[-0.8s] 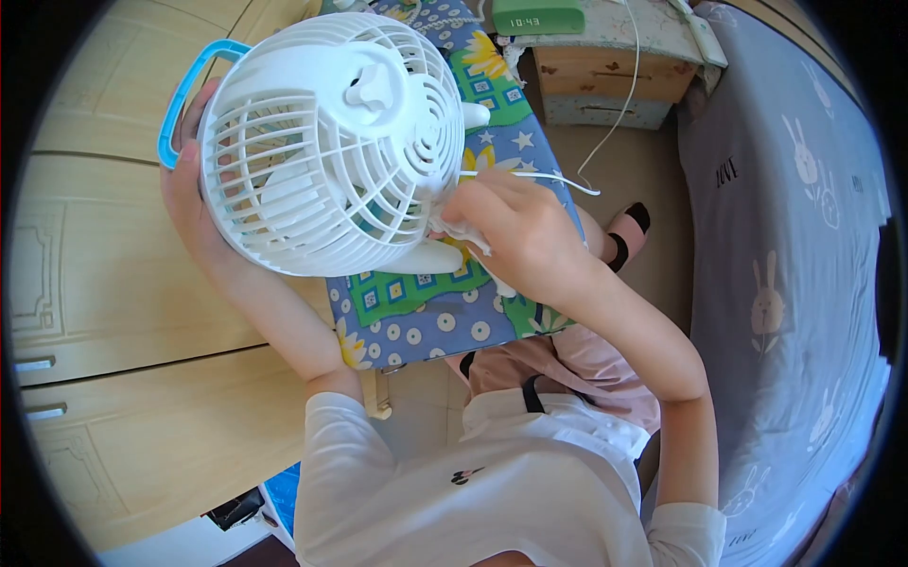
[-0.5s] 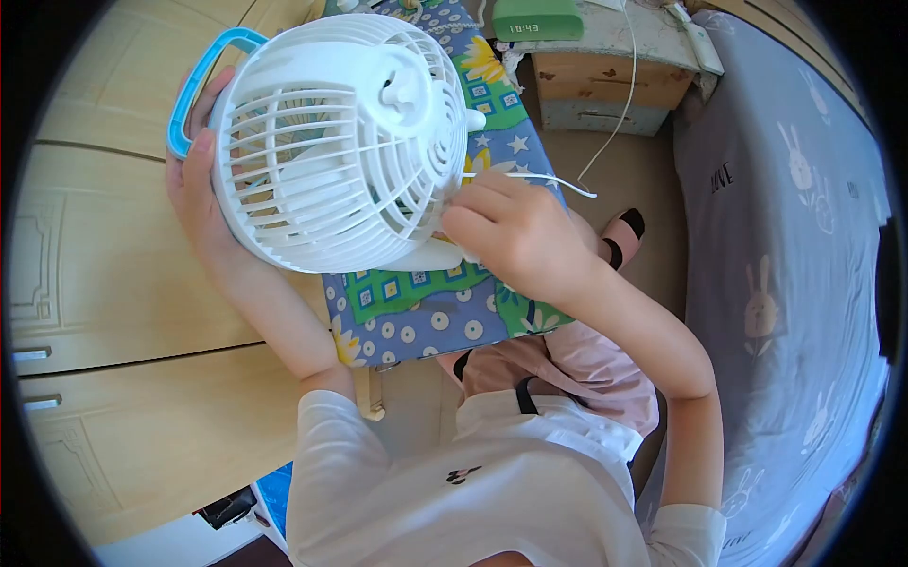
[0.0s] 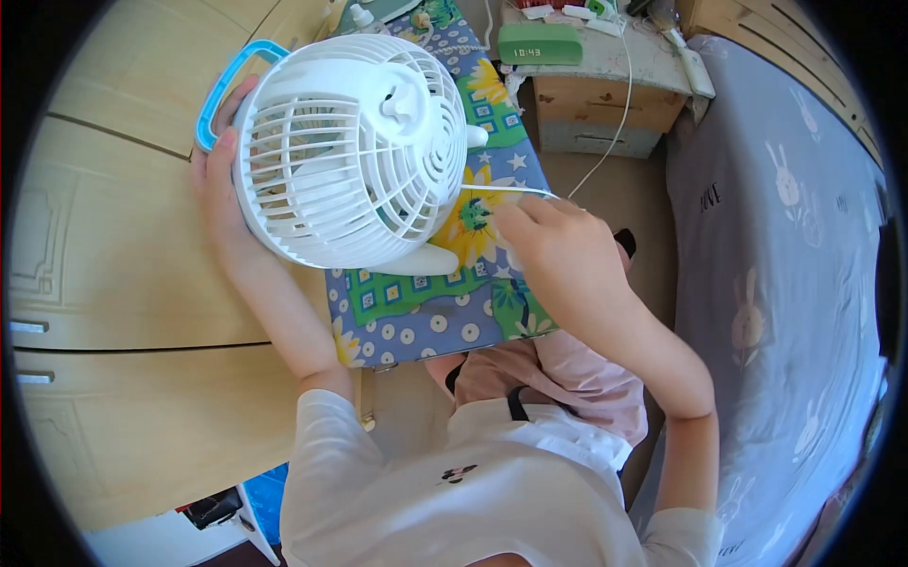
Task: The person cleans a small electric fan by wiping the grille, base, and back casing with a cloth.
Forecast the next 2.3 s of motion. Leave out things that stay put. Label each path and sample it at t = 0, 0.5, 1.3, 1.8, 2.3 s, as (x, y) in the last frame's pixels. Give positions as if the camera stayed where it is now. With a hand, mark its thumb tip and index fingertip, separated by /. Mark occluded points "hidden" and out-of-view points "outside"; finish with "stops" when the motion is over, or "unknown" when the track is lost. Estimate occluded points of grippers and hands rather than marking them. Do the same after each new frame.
small white fan with blue handle: (348, 150) (349, 150) hidden hidden (344, 169)
white wiping cloth: (508, 252) (466, 245) (433, 232) (438, 246) (546, 256)
right hand: (512, 251)/(508, 233) (466, 252)/(468, 234) (449, 250)/(448, 236) (457, 251)/(448, 235) (549, 255)/(537, 224)

